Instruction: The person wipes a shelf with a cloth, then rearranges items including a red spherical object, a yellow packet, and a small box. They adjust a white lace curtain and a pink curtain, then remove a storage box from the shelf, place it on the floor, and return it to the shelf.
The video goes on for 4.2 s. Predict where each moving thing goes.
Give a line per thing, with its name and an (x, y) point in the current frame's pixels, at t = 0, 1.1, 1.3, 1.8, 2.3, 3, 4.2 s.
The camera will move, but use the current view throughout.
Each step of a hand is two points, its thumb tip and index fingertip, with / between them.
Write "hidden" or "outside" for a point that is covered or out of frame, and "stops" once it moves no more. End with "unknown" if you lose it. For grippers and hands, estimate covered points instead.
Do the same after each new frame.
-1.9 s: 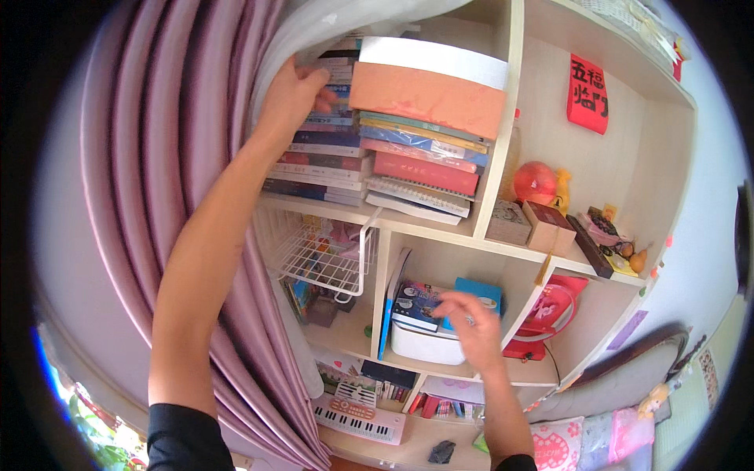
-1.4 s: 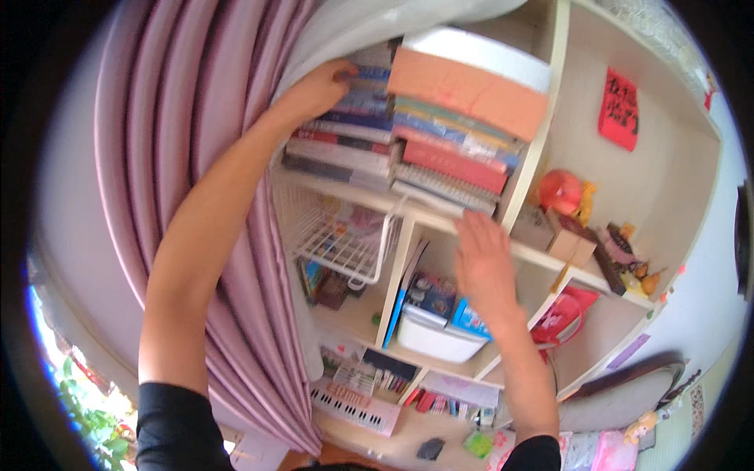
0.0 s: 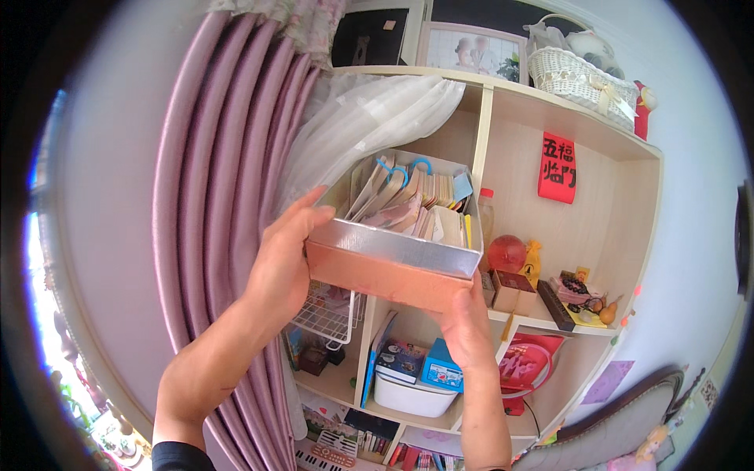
orange and white storage box of books: (398, 233) (362, 425) (381, 455) outside outside outside outside
left hand: (322, 209)/(328, 192) (246, 388)/(268, 367) (296, 414)/(313, 400) (337, 450)/(349, 446) outside outside outside
right hand: (464, 289)/(468, 250) (476, 424)/(453, 410) (489, 455)/(457, 446) outside outside outside outside

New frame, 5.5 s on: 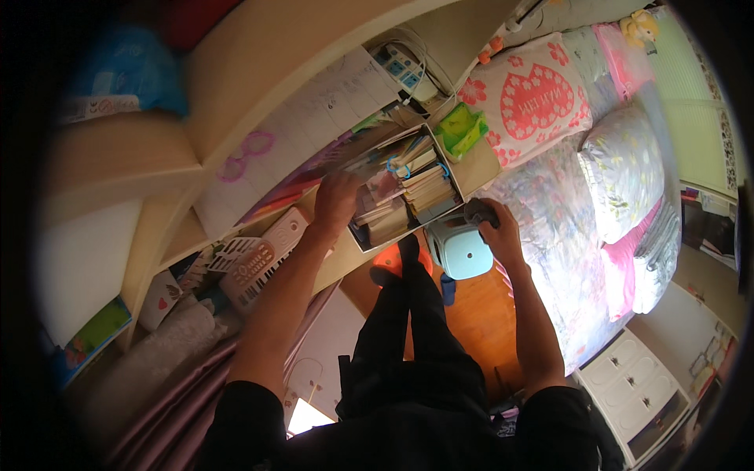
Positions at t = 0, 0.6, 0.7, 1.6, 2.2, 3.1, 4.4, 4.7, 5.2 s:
gray cleaning cloth: (479, 213) (447, 258) (442, 263) (425, 275) (411, 280) (396, 246) (406, 288) (261, 376) hidden
small colorful booklets: (377, 191) (384, 189) (388, 187) (358, 184) (359, 190) (374, 184) (364, 190) hidden hidden
left hand: (352, 189)/(359, 182) (345, 193)/(346, 172) (355, 200)/(362, 185) (381, 213)/(383, 208) (349, 180)/(351, 163) (358, 218)/(369, 204) (390, 262)/(390, 235) (265, 335)/(269, 286) unknown
right hand: (486, 222)/(484, 200) (450, 267)/(448, 246) (445, 271)/(443, 252) (428, 279)/(426, 260) (418, 280)/(414, 250) (403, 240)/(399, 214) (424, 260)/(412, 250) (294, 362)/(256, 324) unknown

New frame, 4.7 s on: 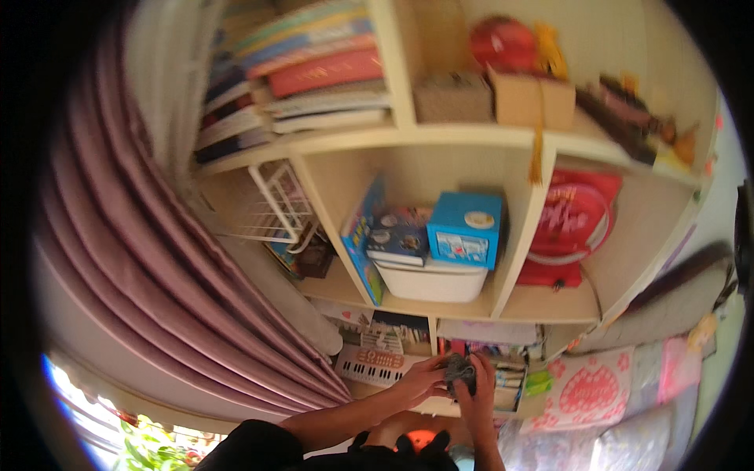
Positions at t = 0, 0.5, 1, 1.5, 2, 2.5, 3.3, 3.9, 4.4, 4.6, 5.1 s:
gray cleaning cloth: (458, 373) (429, 319) (440, 343) (451, 368) (450, 368) (467, 376) (473, 362) (337, 139) (353, 140) (220, 158) (224, 169)
white sheer curtain: (167, 88) (167, 88) outside outside (193, 17) (193, 17) (193, 17) (193, 17) (182, 2) outside outside
left hand: (451, 371)/(459, 362) (325, 236)/(317, 198) (222, 39)/(232, 4) (180, 39)/(194, 18) (277, 54)/(288, 6) (297, 63)/(314, 13) (297, 59)/(310, 13) (255, 69)/(263, 42) (191, 89)/(204, 54) (189, 92)/(201, 62) (186, 102)/(202, 77)
right hand: (461, 383)/(471, 361) (430, 340)/(431, 310) (446, 355)/(444, 317) (453, 372)/(452, 349) (451, 374)/(451, 348) (467, 379)/(470, 355) (471, 369)/(476, 342) (370, 161)/(333, 133) (361, 140)/(334, 116) (238, 155)/(216, 148) (236, 172)/(231, 165)

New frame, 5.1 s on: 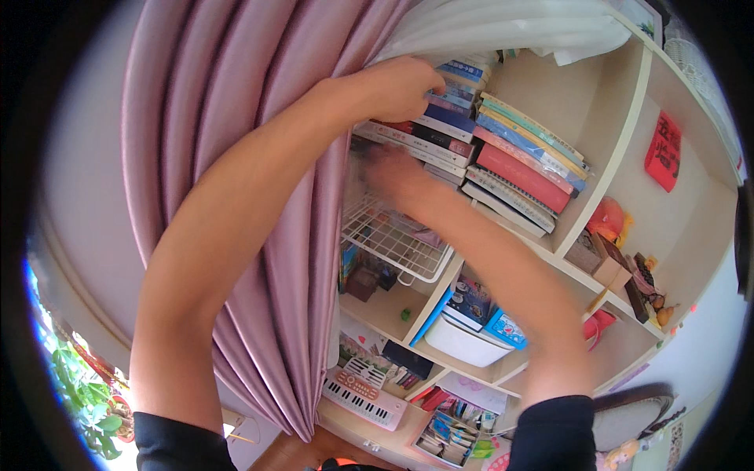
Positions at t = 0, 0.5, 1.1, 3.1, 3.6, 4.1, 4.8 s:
gray cleaning cloth: (369, 168) (409, 183) (504, 220) outside (398, 446) (399, 435) (411, 435)
left hand: (417, 99)/(438, 91) (406, 99)/(424, 94) (482, 123)/(494, 108) unknown
right hand: (383, 182)/(375, 169) (415, 190)/(420, 183) (501, 230)/(495, 206) outside (397, 446)/(404, 441) (403, 437)/(408, 433) (474, 344)/(470, 333)

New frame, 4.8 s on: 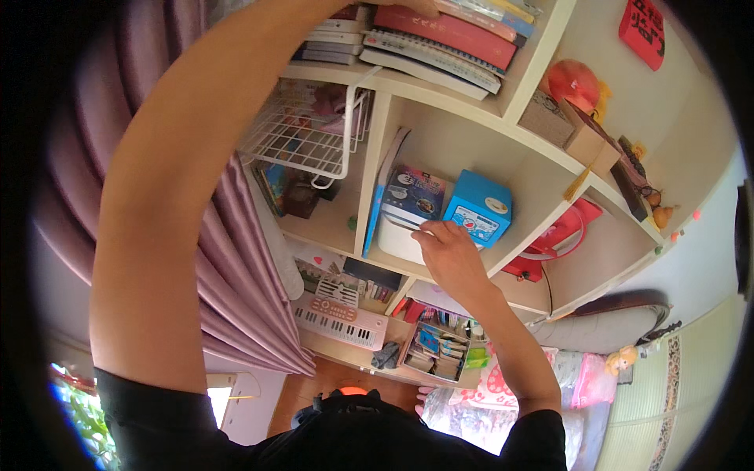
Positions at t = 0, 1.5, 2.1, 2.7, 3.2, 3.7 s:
stack of thin pastel books: (495, 12) outside outside outside (467, 3) outside
left hand: (427, 11)/outside outside outside (386, 4)/outside (394, 5)/outside outside
right hand: (428, 248)/(420, 235) (538, 28)/(531, 11) (493, 21)/outside (491, 10)/outside (495, 90)/(492, 70) (495, 88)/(490, 70)

